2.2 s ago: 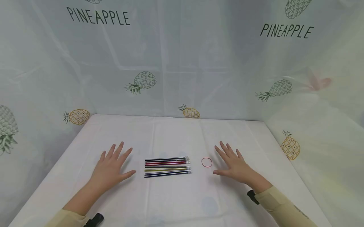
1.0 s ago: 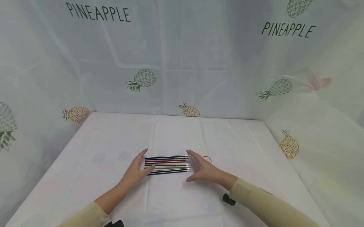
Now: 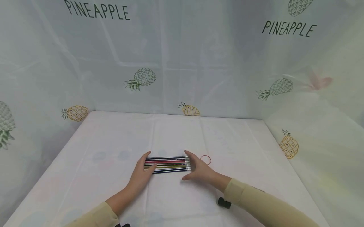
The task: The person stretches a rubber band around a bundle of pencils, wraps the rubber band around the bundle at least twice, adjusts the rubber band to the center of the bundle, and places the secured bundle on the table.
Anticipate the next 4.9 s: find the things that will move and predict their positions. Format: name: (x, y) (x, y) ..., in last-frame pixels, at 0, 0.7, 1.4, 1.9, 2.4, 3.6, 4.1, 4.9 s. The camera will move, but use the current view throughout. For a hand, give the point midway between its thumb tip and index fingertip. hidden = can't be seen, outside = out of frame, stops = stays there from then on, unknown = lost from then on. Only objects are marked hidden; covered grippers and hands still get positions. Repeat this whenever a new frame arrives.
bundle of colored pencils: (167, 165) (169, 167) (171, 166) (171, 167) (173, 167) (173, 168) (174, 170) (179, 167)
left hand: (152, 160) (153, 162) (158, 168) (159, 168) (162, 170) (163, 175) (162, 177) (167, 174)
right hand: (184, 166) (183, 170) (187, 169) (185, 169) (184, 171) (185, 175) (186, 176) (192, 179)

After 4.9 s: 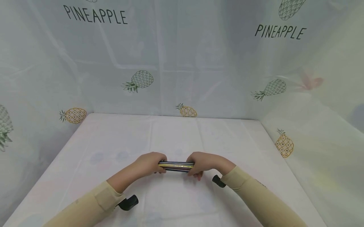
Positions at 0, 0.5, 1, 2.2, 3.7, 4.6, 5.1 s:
bundle of colored pencils: (176, 166) (181, 164) (190, 167) (187, 153) (180, 148) stops
left hand: (165, 174) (172, 172) (180, 173) (178, 148) (167, 144) stops
right hand: (189, 178) (193, 174) (204, 179) (198, 163) (197, 141) (194, 148) (192, 151)

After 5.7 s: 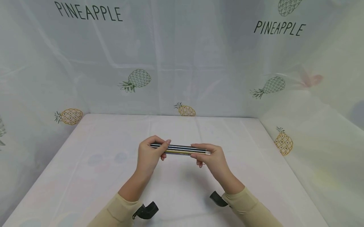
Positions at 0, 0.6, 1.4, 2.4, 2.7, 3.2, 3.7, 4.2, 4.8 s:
bundle of colored pencils: (180, 150) (191, 151) (213, 150) (218, 150) (222, 149) (226, 146) (226, 146) (223, 147) (214, 152)
red rubber band: (202, 160) (202, 160) (202, 160) (202, 160) (202, 160) (202, 158) (192, 160) (178, 157) (161, 154)
left hand: (169, 145) (181, 145) (183, 148) (204, 167) (203, 167) (204, 164) (195, 161) (180, 160) (171, 157)
right hand: (192, 152) (203, 155) (224, 155) (230, 155) (233, 154) (239, 152) (239, 153) (236, 153) (227, 157)

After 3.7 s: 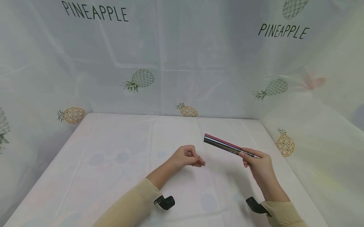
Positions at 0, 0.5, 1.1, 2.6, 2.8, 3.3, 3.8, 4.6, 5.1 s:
bundle of colored pencils: (229, 147) (226, 148) (217, 153) (199, 157) (198, 155) (200, 143) (195, 136) (189, 135) (190, 136)
red rubber band: (198, 160) (186, 157) (169, 153) (178, 156) (178, 153) (182, 146) (180, 140) (171, 136) (169, 136)
left hand: (199, 161) (184, 161) (176, 157) (184, 159) (183, 159) (187, 161) (186, 151) (167, 130) (165, 128)
right hand: (242, 154) (239, 154) (230, 158) (214, 161) (213, 159) (213, 150) (208, 144) (201, 145) (202, 146)

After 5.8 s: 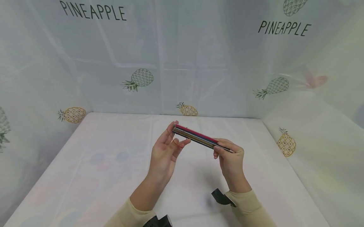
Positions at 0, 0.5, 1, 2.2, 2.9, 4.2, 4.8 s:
bundle of colored pencils: (202, 139) (203, 147) (200, 149) (191, 156) stops
red rubber band: (182, 132) (182, 140) (178, 143) (170, 153) (172, 156) stops
left hand: (178, 131) (179, 138) (178, 141) (171, 155) (175, 159) (176, 160) (172, 158)
right hand: (217, 146) (218, 153) (216, 156) (207, 160) (204, 159) (200, 160) (201, 159)

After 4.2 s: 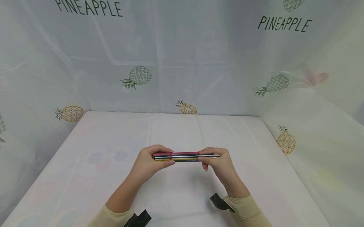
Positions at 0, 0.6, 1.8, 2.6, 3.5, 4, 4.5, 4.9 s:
left hand: (174, 160) (170, 158) (175, 159) (173, 161) (172, 163) (176, 163) (176, 164) (177, 168)
right hand: (199, 159) (200, 158) (195, 154) (195, 156) (194, 156) (195, 156) (190, 157) (190, 160)

